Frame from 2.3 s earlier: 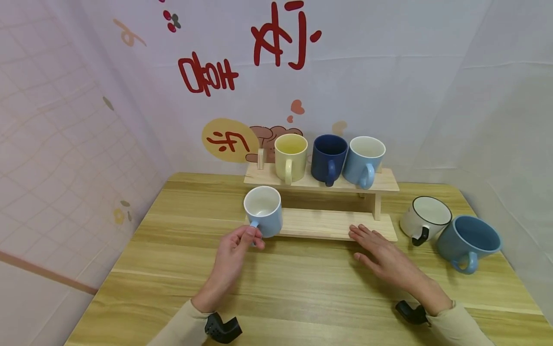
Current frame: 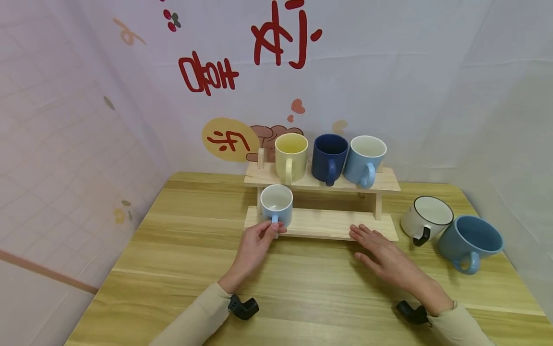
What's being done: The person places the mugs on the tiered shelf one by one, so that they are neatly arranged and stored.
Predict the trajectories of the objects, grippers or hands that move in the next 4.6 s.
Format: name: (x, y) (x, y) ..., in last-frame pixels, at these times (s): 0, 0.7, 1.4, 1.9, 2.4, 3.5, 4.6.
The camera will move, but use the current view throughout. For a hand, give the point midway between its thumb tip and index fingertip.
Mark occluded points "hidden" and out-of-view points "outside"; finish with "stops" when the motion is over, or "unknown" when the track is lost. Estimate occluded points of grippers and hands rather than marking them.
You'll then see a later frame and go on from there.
left hand: (282, 228) (254, 224) stops
right hand: (354, 247) (353, 246) (366, 239) (405, 237) (436, 243) (425, 233) (425, 228)

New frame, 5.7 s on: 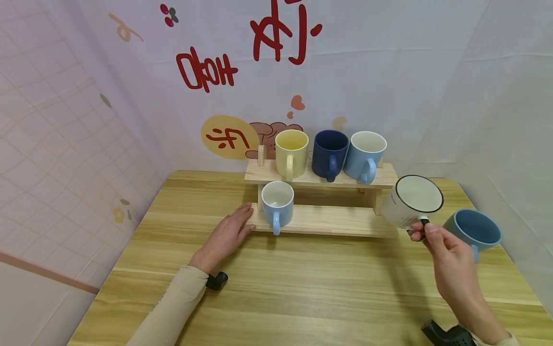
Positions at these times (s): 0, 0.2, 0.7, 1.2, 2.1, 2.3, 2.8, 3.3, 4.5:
white mug with black rim and handle: (413, 202) (407, 203) (387, 203) (362, 205) (336, 205) (330, 206) (321, 206) (316, 205) (315, 204)
right hand: (421, 229) (416, 232) (395, 237) (370, 241) (340, 237) (333, 236) (322, 232) (316, 229) (317, 227)

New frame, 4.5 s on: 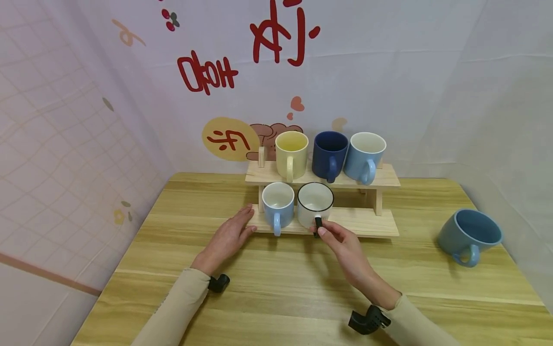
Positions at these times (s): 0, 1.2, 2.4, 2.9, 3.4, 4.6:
right hand: (318, 227) (422, 226) (508, 254) unknown

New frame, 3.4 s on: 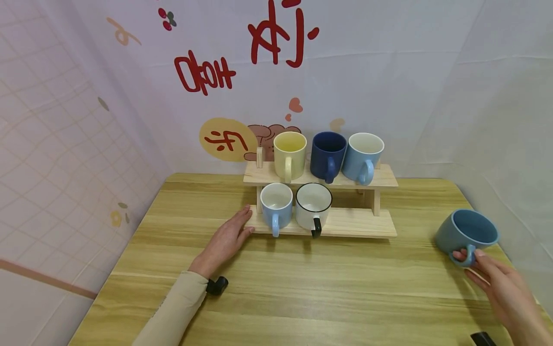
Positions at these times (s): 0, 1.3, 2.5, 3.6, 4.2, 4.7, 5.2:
large teal blue mug: (467, 235) (474, 230) (450, 215) (399, 209) (379, 210) (365, 215) (359, 213)
right hand: (473, 255) (476, 249) (459, 244) (410, 238) (386, 237) (371, 241) (363, 237)

